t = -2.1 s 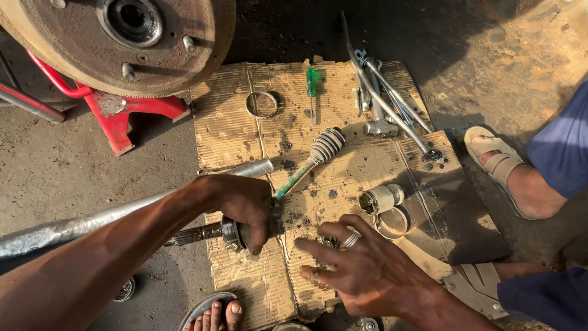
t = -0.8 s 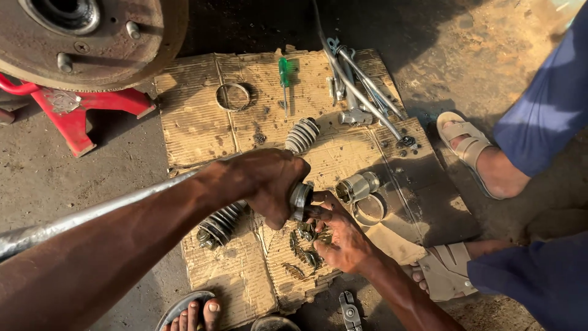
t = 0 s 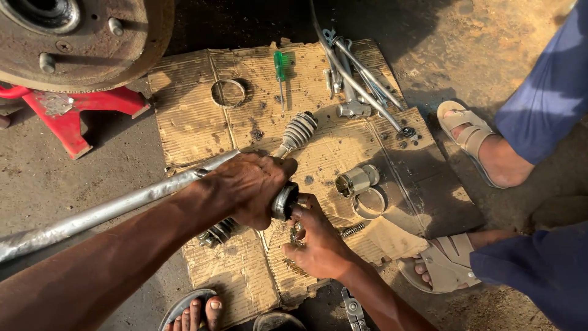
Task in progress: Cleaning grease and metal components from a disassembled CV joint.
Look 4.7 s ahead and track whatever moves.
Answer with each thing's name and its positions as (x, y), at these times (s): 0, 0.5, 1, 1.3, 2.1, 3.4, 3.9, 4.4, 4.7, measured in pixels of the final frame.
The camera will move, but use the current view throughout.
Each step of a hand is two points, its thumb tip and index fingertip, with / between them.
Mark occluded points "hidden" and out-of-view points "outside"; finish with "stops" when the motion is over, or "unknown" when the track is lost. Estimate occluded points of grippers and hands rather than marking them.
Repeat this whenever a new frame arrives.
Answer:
metal CV joint housing with splined shaft: (274, 199) (245, 185) (227, 190) (228, 187) (240, 227) (220, 293) stops
grey cloth rag: hidden hidden hidden hidden hidden (242, 165) (232, 164) (255, 154) (257, 151)
left hand: (258, 211)/(268, 192) (246, 202)/(250, 175) (231, 216)/(224, 183) (234, 212)/(229, 175) (276, 221)/(264, 204) (182, 122)/(255, 135) (216, 131)/(249, 147) (263, 192)/(246, 184) (263, 155)/(274, 169)
right hand: (285, 247)/(281, 207) (310, 270)/(298, 220) (282, 255)/(263, 235) (293, 264)/(281, 262) outside/(433, 317) (297, 176)/(275, 97) (261, 216)/(243, 189) (259, 198)/(270, 193) (258, 139)/(265, 129)

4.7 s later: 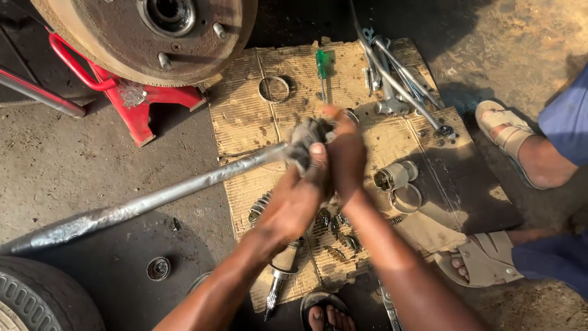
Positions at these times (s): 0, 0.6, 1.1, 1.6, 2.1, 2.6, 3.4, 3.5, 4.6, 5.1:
metal CV joint housing with splined shaft: (283, 262) (283, 262) (283, 262) (283, 262) (287, 253) (289, 248) (279, 172) (282, 171) (310, 149) (274, 141)
grey cloth rag: (308, 145) (331, 194) (285, 181) (295, 157) (354, 188) (405, 216) (323, 208) (322, 209) (307, 222) (289, 220)
left hand: (318, 148)/(322, 163) (317, 205)/(332, 189) (254, 151)/(280, 163) (236, 109)/(272, 109) (350, 253)/(356, 226) (297, 247)/(287, 261) (302, 180)/(276, 167) (297, 189)/(279, 171) (323, 189)/(318, 161) (277, 136)/(261, 136)
right hand: (309, 135)/(313, 126) (339, 157)/(343, 135) (303, 220)/(296, 211) (369, 193)/(376, 176) (293, 190)/(300, 164) (268, 227)/(274, 215) (277, 193)/(286, 187) (276, 201)/(282, 187) (294, 178)/(298, 169) (282, 183)/(274, 181)

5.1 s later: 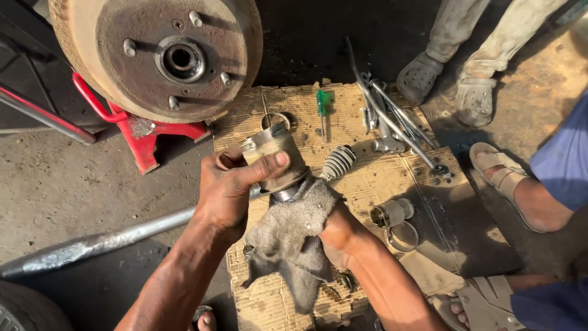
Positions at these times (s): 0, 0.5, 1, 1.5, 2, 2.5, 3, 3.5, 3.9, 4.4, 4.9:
metal CV joint housing with splined shaft: (278, 165) (257, 163) (259, 165) (255, 166) (264, 188) (291, 193) (276, 220) (277, 216) (258, 188) (209, 178) (246, 179)
grey cloth rag: (292, 239) (293, 240) (287, 245) (309, 253) (291, 257) (322, 242) (307, 267) (302, 284) (340, 230) (380, 207) (353, 201)
left hand: (281, 160)/(267, 160) (236, 148)/(240, 142) (255, 161)/(260, 160) (257, 160)/(258, 164) (262, 192)/(267, 181) (309, 207)/(278, 187) (263, 233)/(286, 207) (263, 222)/(282, 203) (261, 180)/(260, 181) (208, 170)/(204, 167) (254, 173)/(246, 178)
right hand: (286, 203)/(278, 202) (295, 216)/(278, 226) (302, 241)/(296, 246) (305, 259)/(306, 262) (307, 208)/(288, 221) (284, 245)/(285, 235) (312, 243)/(304, 232) (298, 220)/(274, 233) (342, 229)/(347, 210) (391, 216)/(385, 190) (380, 220)/(358, 169)

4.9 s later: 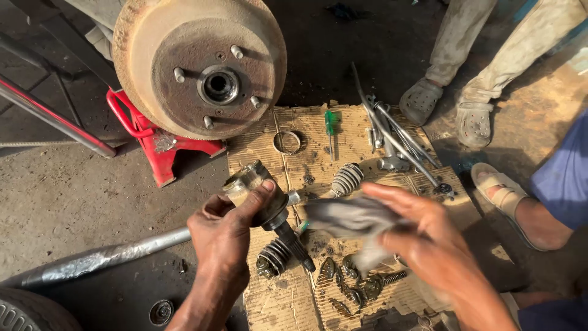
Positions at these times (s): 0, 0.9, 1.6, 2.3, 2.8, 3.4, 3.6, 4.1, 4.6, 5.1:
metal CV joint housing with splined shaft: (260, 200) (279, 196) (304, 201) (280, 202) (293, 209) (301, 215) (301, 219) (270, 180) (277, 191) (269, 187)
grey cloth rag: (358, 225) (308, 215) (319, 238) (314, 259) (302, 281) (303, 280) (305, 287) (302, 225) (289, 265) (294, 275)
left hand: (267, 194)/(257, 198) (289, 190)/(285, 189) (317, 198)/(290, 206) (291, 203)/(278, 204) (307, 215)/(299, 203) (310, 223)/(297, 212) (305, 237)/(307, 213) (281, 171)/(270, 173) (289, 198)/(289, 188) (272, 176)/(265, 172)
right hand: (384, 245)/(363, 195) (325, 227)/(333, 200) (307, 247)/(315, 251) (318, 236)/(321, 240) (334, 236)/(305, 240) (313, 270)/(303, 258) (320, 269)/(302, 253) (293, 224)/(292, 238) (302, 257)/(283, 234) (307, 284)/(302, 264)

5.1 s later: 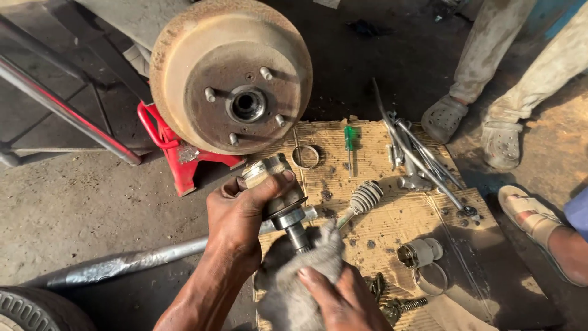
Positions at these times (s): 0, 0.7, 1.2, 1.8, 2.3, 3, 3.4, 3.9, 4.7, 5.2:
metal CV joint housing with splined shaft: (277, 191) (280, 188) (285, 181) (269, 182) (264, 186) (275, 203) (262, 216) (254, 207) (268, 195) (249, 206)
grey cloth rag: (301, 280) (307, 244) (304, 243) (301, 276) (278, 278) (298, 245) (286, 283) (303, 277) (289, 249) (341, 262)
left hand: (281, 180)/(274, 176) (295, 180)/(271, 179) (296, 181)/(277, 183) (276, 175)/(275, 163) (258, 181)/(270, 172) (293, 202)/(262, 185) (265, 210)/(270, 207) (270, 213)/(257, 197) (287, 200)/(266, 176) (251, 195)/(247, 187)
right hand: (314, 290)/(310, 269) (307, 265)/(309, 257) (303, 251)/(312, 258) (320, 250)/(295, 260) (296, 246)/(275, 242) (270, 251)/(283, 247) (264, 280)/(264, 254) (278, 260)/(289, 242) (261, 250)/(286, 242) (368, 224)/(345, 229)

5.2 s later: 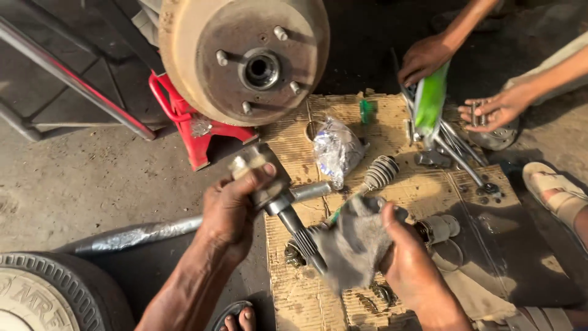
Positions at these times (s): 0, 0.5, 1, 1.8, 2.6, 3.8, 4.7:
metal CV joint housing with splined shaft: (266, 184) (291, 205) (341, 197) (380, 180) (278, 219) (283, 211) (291, 300)
grey cloth rag: (355, 244) (306, 248) (305, 249) (338, 236) (323, 274) (327, 258) (312, 269)
left hand: (268, 172)/(264, 166) (303, 205)/(283, 203) (275, 261)/(265, 240) (247, 222)/(233, 216) (312, 233)/(307, 224) (314, 230)/(304, 214) (304, 311)/(307, 274)
right hand: (384, 206)/(359, 211) (285, 266)/(316, 218) (319, 226)/(316, 217) (359, 208)/(362, 205) (346, 209)/(334, 208) (332, 265)/(335, 258) (340, 311)/(303, 281)

